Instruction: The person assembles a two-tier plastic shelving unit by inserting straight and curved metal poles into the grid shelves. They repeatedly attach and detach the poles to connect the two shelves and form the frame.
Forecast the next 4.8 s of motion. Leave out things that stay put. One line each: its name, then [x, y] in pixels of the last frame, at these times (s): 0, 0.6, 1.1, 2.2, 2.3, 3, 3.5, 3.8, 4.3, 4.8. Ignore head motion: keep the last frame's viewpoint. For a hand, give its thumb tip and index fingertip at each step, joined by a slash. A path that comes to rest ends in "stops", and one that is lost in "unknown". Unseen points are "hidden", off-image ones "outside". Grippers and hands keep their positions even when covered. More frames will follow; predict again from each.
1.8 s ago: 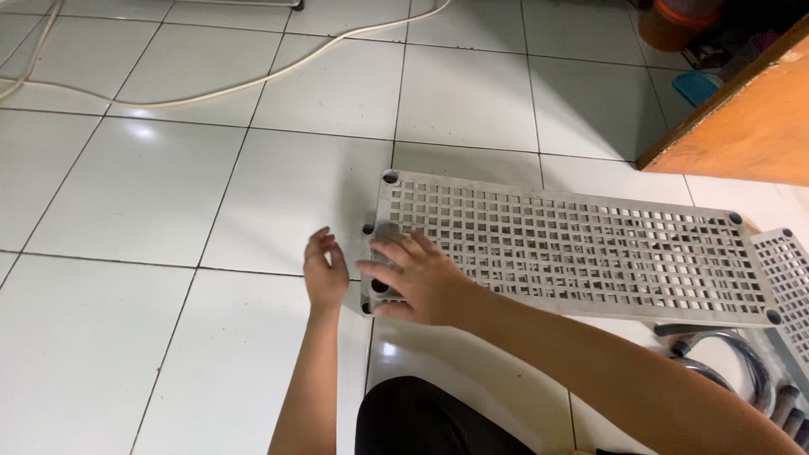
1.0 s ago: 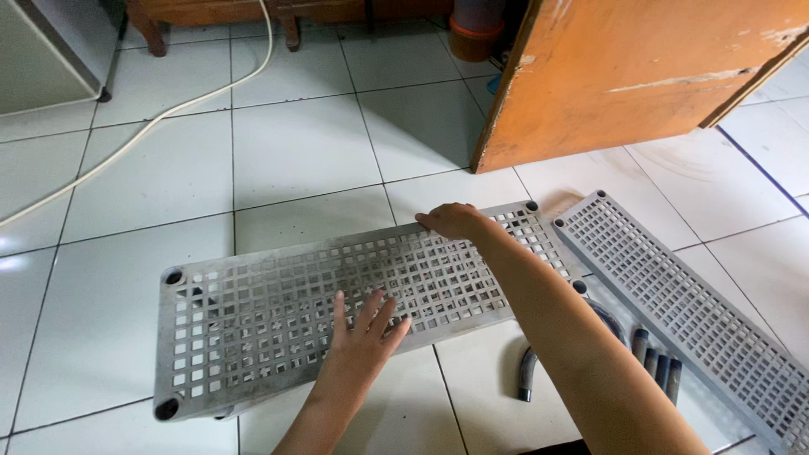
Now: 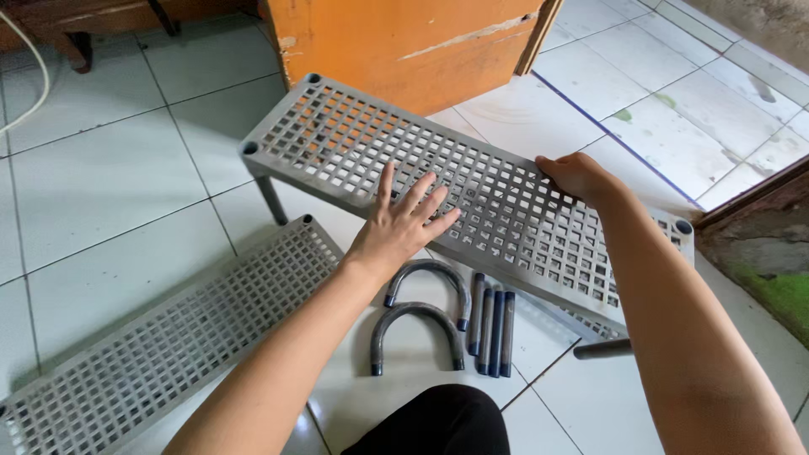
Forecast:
gray plastic grid shelf with legs: [461, 202] [510, 222] [520, 230] [507, 222] [507, 222] [507, 222] [507, 222] [507, 222] [516, 224] [501, 220]
left hand: [422, 225]/[454, 209] [455, 198]/[467, 187] [459, 196]/[474, 185] [378, 278]/[397, 239] [353, 298]/[364, 254] [156, 438]/[183, 398] [205, 400]/[209, 365] [349, 296]/[344, 270] [455, 200]/[442, 208] [428, 203]/[444, 207]
right hand: [538, 161]/[544, 184] [575, 205]/[573, 225] [582, 217]/[580, 231] [545, 218]/[565, 201] [512, 219]/[528, 193] [310, 341]/[295, 321] [325, 305]/[319, 282] [480, 198]/[474, 185] [556, 193]/[561, 191] [544, 181]/[542, 177]

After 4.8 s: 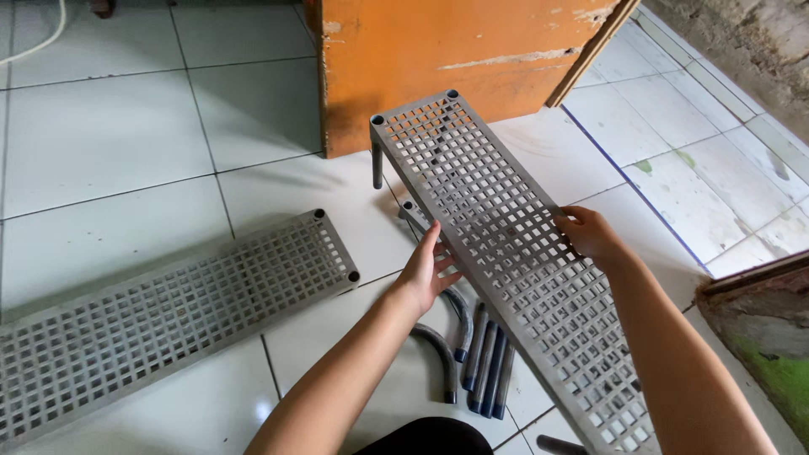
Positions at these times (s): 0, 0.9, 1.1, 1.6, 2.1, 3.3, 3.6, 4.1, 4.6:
gray plastic grid shelf with legs: [506, 253] [159, 248] [147, 266] [180, 265] [192, 267] [187, 258] [178, 266] [165, 289] [134, 300]
left hand: [434, 224]/[449, 230] [111, 393]/[145, 339] [85, 407]/[122, 360] [122, 381]/[148, 365] [139, 373]/[156, 363] outside outside outside outside/[179, 439]
right hand: [557, 220]/[555, 215] [217, 174]/[215, 159] [185, 193]/[186, 181] [167, 205]/[171, 198] [171, 211]/[174, 204] [420, 232]/[423, 213] [376, 272]/[383, 257] [370, 275]/[379, 270] [360, 275]/[365, 269]

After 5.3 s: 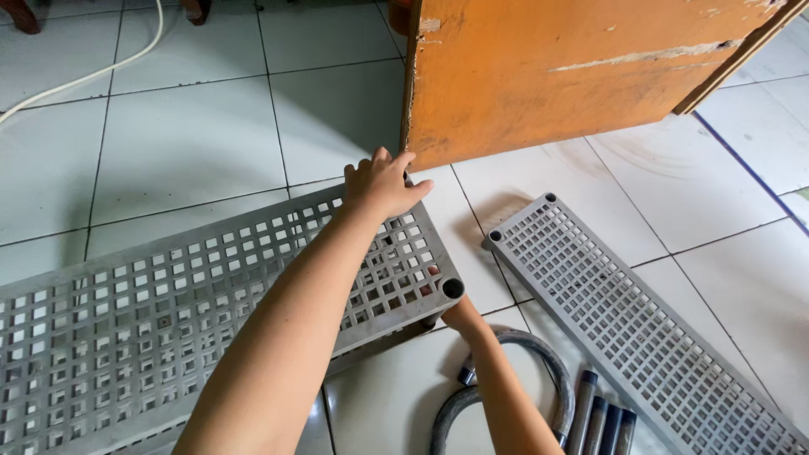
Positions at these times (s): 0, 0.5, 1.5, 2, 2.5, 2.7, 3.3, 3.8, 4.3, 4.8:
gray plastic grid shelf with legs: [177, 322] [189, 325] [209, 281] stops
straight gray pole with blue ends: [582, 411] [582, 411] [582, 411] [569, 439] [561, 436] [559, 422] [489, 271] [474, 275] [472, 280] [482, 286]
left hand: [429, 188]/[408, 158] [426, 189]/[406, 173] [555, 337]/[565, 314] [530, 432]/[538, 420] [512, 432]/[539, 400] [498, 412]/[540, 377] [503, 282]/[477, 257] [494, 284]/[468, 264] [478, 288]/[453, 268] [559, 427]/[555, 395]
right hand: [428, 293]/[424, 278] [407, 249]/[403, 230] [571, 374]/[573, 349] [565, 400]/[582, 391] [564, 399]/[582, 388] [577, 379]/[585, 350] [473, 295]/[471, 260] [465, 293]/[466, 269] [486, 310]/[484, 276] [621, 401]/[614, 381]

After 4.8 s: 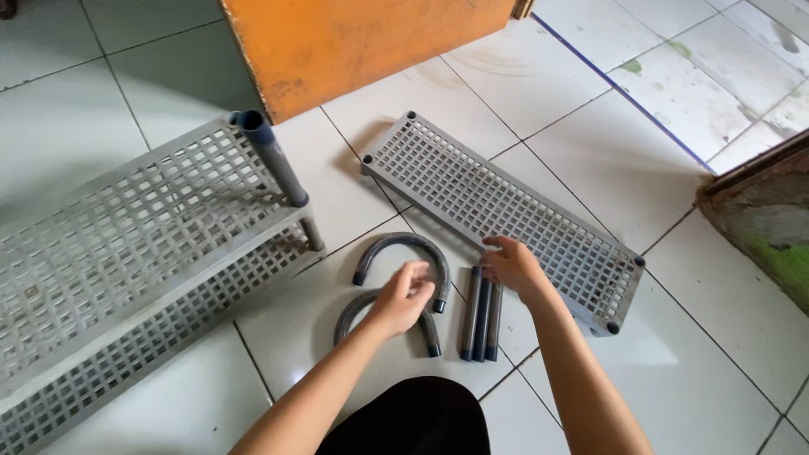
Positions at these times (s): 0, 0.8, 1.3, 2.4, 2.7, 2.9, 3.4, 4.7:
straight gray pole with blue ends: [470, 313] [462, 317] [437, 244] [201, 37] [201, 51] [202, 54] [190, 53] [212, 63]
left hand: [433, 282]/[429, 261] [452, 316]/[452, 296] [411, 257]/[440, 233] [213, 52]/[196, 31] [213, 59]/[197, 35] [218, 68]/[202, 49] [210, 83]/[175, 46] [468, 328]/[473, 320]
right hand: [487, 252]/[483, 241] [458, 306]/[467, 304] [454, 225]/[470, 190] [238, 82]/[221, 61] [236, 89]/[220, 68] [238, 95]/[220, 73] [251, 101]/[233, 63] [470, 314]/[484, 307]

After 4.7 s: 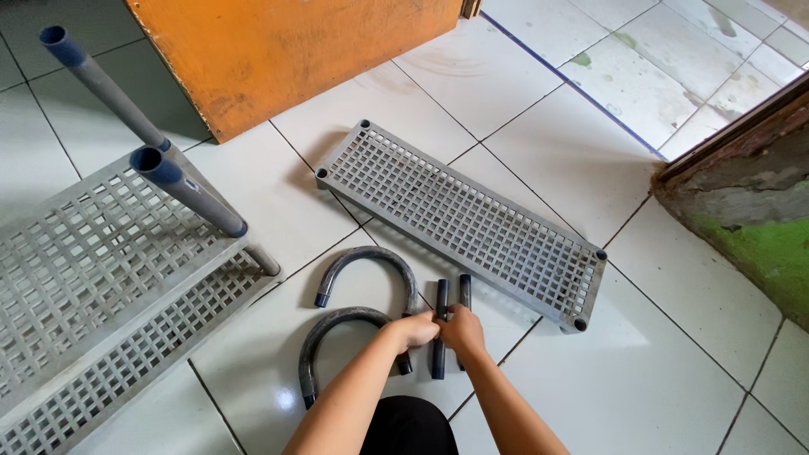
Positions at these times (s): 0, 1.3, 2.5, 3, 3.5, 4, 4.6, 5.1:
straight gray pole with blue ends: [440, 329] outside outside outside outside stops
straight gray pole with blue ends: [465, 303] [465, 303] [465, 303] [465, 303] [465, 303] [465, 303] [463, 325] [410, 326]
left hand: [437, 332]/[443, 323] outside outside outside outside [223, 353]/[184, 329] [432, 332]/[448, 303] [390, 304]/[406, 275]
right hand: [438, 319]/[452, 309] outside outside outside outside [244, 328]/[262, 325] [459, 310]/[475, 295] [415, 302]/[417, 293]

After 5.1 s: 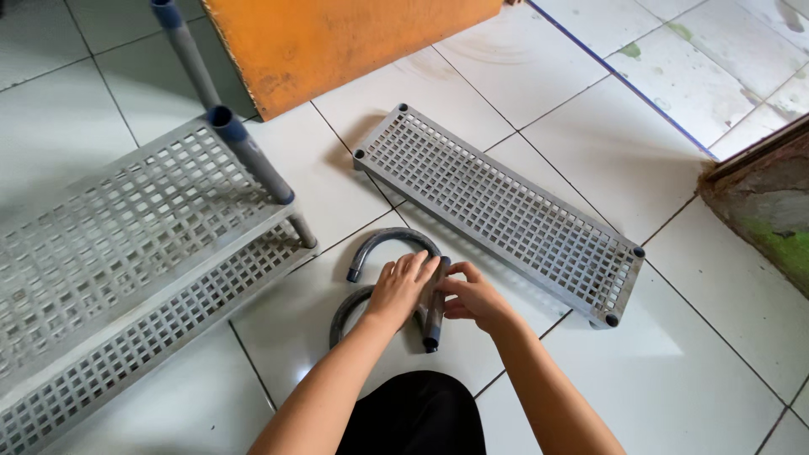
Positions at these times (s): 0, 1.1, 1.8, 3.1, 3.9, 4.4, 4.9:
straight gray pole with blue ends: [187, 53] [187, 53] [187, 53] [187, 53] [177, 44] [165, 41] [164, 43]
straight gray pole with blue ends: [437, 305] outside outside outside hidden hidden hidden
left hand: [419, 283]/[436, 257] outside outside outside [218, 103]/[210, 90] [220, 108]/[208, 103] [163, 128]/[5, 106]
right hand: [443, 284]/[445, 276] outside outside outside [211, 93]/[201, 76] [211, 101]/[198, 78] [458, 210]/[455, 211]

